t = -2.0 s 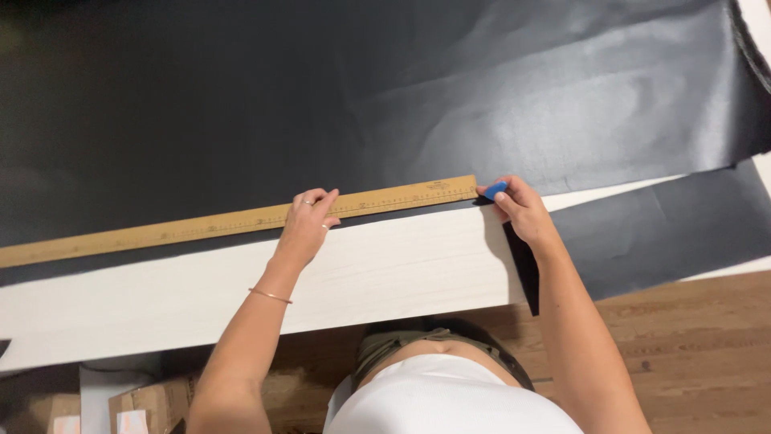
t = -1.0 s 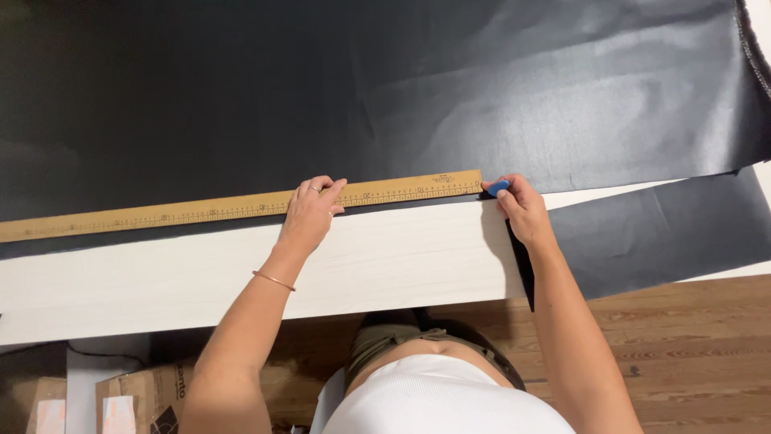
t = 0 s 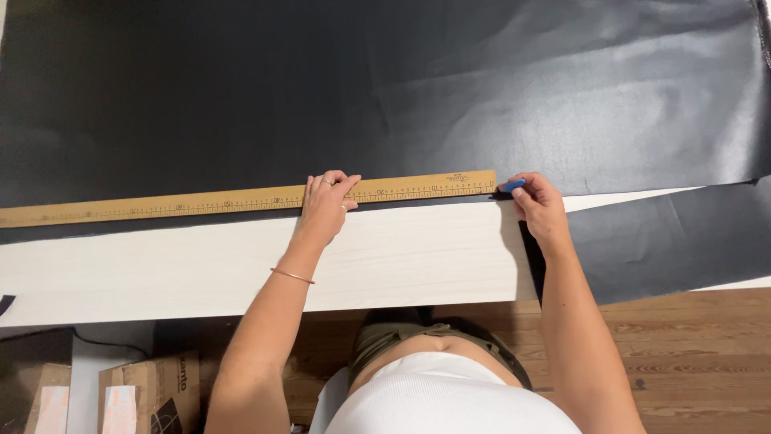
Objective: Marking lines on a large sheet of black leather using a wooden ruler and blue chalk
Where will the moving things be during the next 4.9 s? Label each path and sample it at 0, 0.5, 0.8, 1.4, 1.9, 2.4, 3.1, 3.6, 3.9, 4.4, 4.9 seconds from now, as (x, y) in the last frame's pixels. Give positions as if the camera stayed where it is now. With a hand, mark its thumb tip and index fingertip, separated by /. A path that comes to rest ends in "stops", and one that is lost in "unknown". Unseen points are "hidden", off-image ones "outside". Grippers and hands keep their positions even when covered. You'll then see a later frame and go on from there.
blue tailor's chalk: (513, 186) (509, 187) (508, 188) (507, 187) (506, 191) (506, 191) (505, 190) (444, 218) (409, 207) (402, 205) (402, 203)
right hand: (515, 190)/(509, 182) (511, 193)/(509, 182) (510, 194)/(508, 183) (509, 195)/(509, 184) (507, 198)/(508, 188) (509, 198)/(508, 188) (508, 198)/(508, 186) (441, 224)/(445, 218) (404, 213)/(410, 212) (402, 211)/(406, 211) (399, 208)/(406, 214)

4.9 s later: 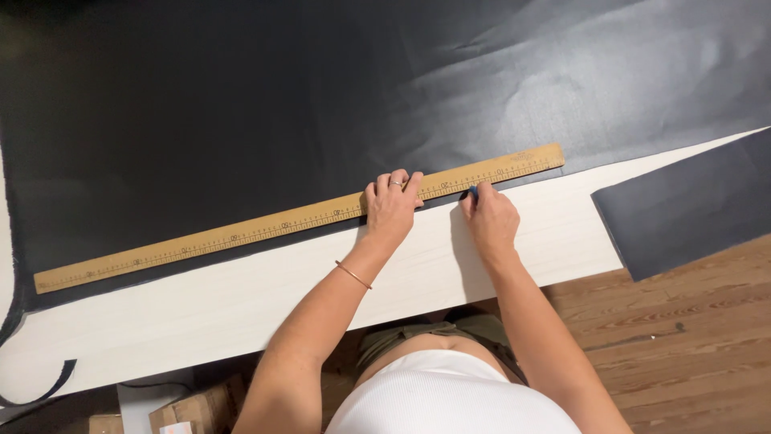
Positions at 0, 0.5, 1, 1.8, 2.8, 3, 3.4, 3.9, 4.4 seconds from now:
blue tailor's chalk: (473, 190) (521, 183) (572, 174) (479, 240) (614, 146) (617, 146) (616, 149) (609, 152) (567, 177)
left hand: (418, 202)/(417, 176) (419, 202)/(417, 175) (419, 204)/(419, 175) (421, 202)/(421, 176) (378, 210)/(374, 186) (377, 211)/(374, 185) (376, 212)/(373, 186) (374, 212)/(373, 186) (380, 219)/(371, 188)
right hand: (471, 197)/(480, 202) (471, 197)/(479, 204) (568, 181)/(566, 186) (482, 247)/(476, 233) (611, 144)/(589, 158) (613, 143)/(595, 160) (611, 146)/(592, 159) (603, 153)/(584, 162) (566, 189)/(566, 185)

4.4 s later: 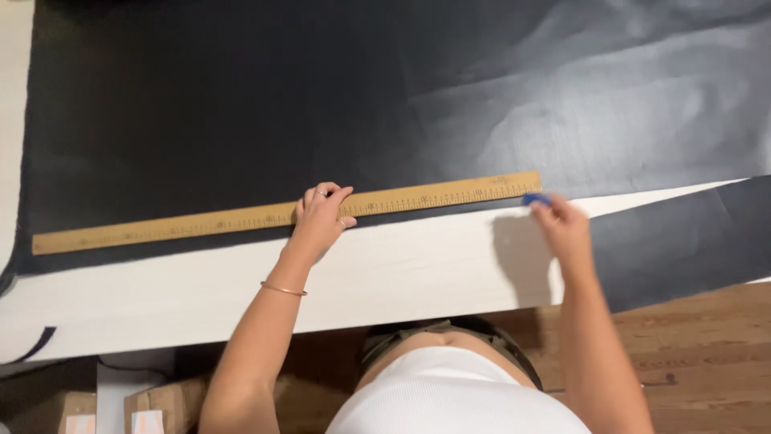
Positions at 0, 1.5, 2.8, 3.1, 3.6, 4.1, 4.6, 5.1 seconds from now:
long wooden ruler: (286, 213) (279, 208) (288, 209) (282, 211) (282, 211) (282, 211) (270, 214) (252, 219)
blue tailor's chalk: (536, 199) (446, 204) (470, 239) (526, 222) (433, 252) (516, 200) (604, 195) (535, 180)
left hand: (355, 222)/(350, 191) (424, 205)/(433, 191) (426, 204)/(436, 190) (413, 246)/(410, 210) (261, 306)/(252, 288) (332, 240)/(327, 219) (367, 215)/(366, 187) (335, 219)/(336, 194)
right hand: (534, 210)/(535, 207) (442, 213)/(454, 220) (470, 247)/(462, 240) (516, 228)/(534, 240) (430, 230)/(422, 246) (507, 204)/(501, 200) (593, 201)/(604, 188) (529, 188)/(532, 184)

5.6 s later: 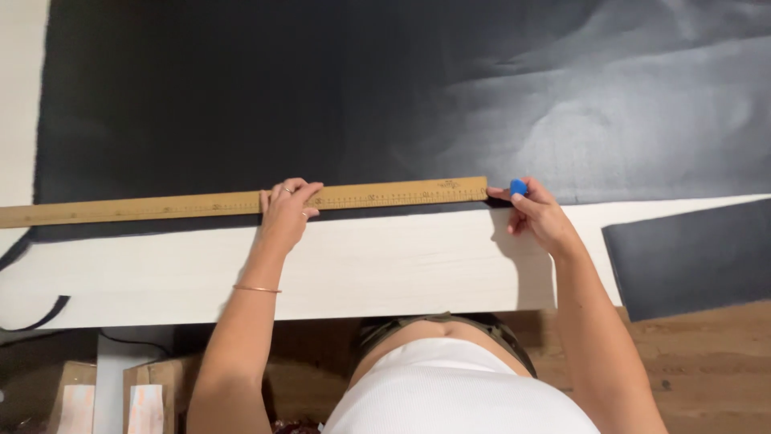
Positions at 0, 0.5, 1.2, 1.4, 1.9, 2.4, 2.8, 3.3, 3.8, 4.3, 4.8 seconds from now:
long wooden ruler: (233, 204) (231, 203) (223, 205) (223, 203) (221, 198) (223, 195) (220, 197) (218, 197) stops
blue tailor's chalk: (518, 188) (517, 187) (481, 218) (429, 224) (396, 216) (393, 214) (392, 216) (391, 215) (417, 213) (415, 213) (388, 224)
left hand: (316, 211)/(320, 187) (315, 210)/(317, 185) (330, 212)/(321, 171) (365, 212)/(365, 177) (370, 207)/(375, 190) stops
right hand: (513, 197)/(515, 191) (514, 197)/(512, 190) (482, 221)/(479, 216) (428, 227)/(429, 224) (395, 220)/(401, 225) (391, 215)/(397, 221) (389, 217)/(395, 222) (388, 216)/(395, 220) (411, 216)/(416, 212) (409, 219)/(417, 215) (388, 224)/(394, 219)

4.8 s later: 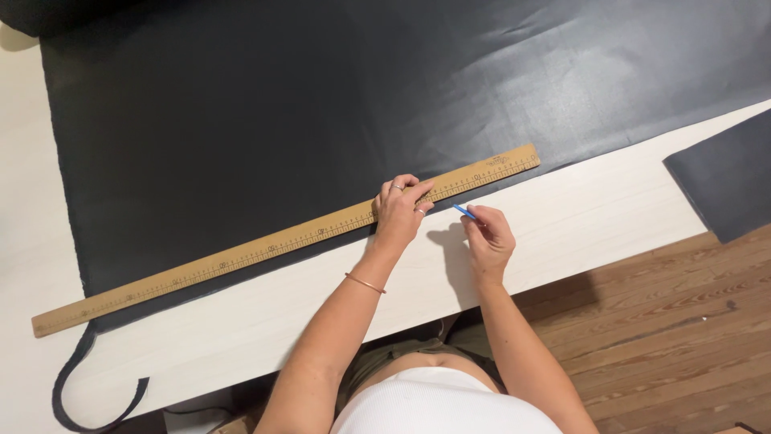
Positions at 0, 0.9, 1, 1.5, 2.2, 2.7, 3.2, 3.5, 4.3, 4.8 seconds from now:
long wooden ruler: (287, 240) (285, 240) (284, 242) (287, 242) (222, 270) (205, 275) stops
blue tailor's chalk: (465, 212) (474, 212) (469, 214) (473, 213) (496, 193) (480, 195) (480, 195) (480, 193) (480, 192) (435, 232)
left hand: (430, 205)/(431, 186) (427, 207)/(430, 184) (417, 208)/(420, 180) (345, 239)/(342, 204) (275, 264)/(276, 238) (265, 267)/(265, 242) (266, 264)/(265, 240) (264, 263)/(264, 239) (264, 262)/(264, 238) (273, 258)/(263, 228)
right hand: (464, 213)/(470, 205) (472, 217)/(476, 209) (469, 217)/(473, 209) (472, 219)/(475, 216) (498, 194)/(498, 196) (483, 197)/(483, 198) (483, 198)/(483, 198) (482, 196)/(481, 195) (481, 196)/(480, 194) (433, 239)/(437, 236)

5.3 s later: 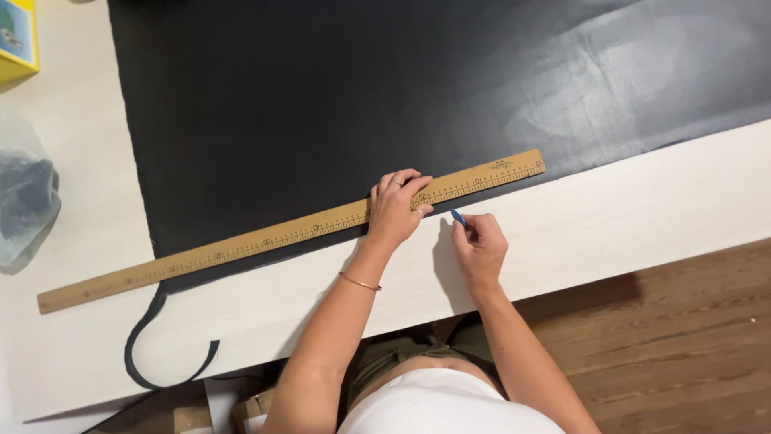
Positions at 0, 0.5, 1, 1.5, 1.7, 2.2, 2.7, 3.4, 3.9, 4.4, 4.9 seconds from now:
long wooden ruler: (290, 231) (296, 227) (294, 226) (292, 227) (294, 227) (291, 229) (286, 233) (281, 237) (266, 244) (194, 266) (197, 265)
blue tailor's chalk: (458, 217) (451, 209) (450, 206) (451, 211) (451, 206) (450, 205) (526, 209) (548, 221) (559, 186) (484, 194) (556, 162)
left hand: (431, 208)/(429, 180) (430, 208)/(428, 179) (429, 206)/(428, 178) (428, 206)/(428, 178) (429, 208)/(429, 180) (429, 209)/(428, 181) (429, 212)/(429, 184) (430, 209)/(430, 182) (416, 214)/(416, 189) (346, 237)/(348, 210) (300, 224)/(284, 198)
right hand: (456, 221)/(460, 219) (452, 213)/(458, 213) (451, 211)/(454, 211) (450, 212)/(455, 214) (449, 209)/(454, 211) (448, 209)/(455, 210) (518, 212)/(525, 207) (540, 225)/(540, 222) (558, 188)/(555, 189) (485, 198)/(485, 202) (554, 165)/(550, 161)

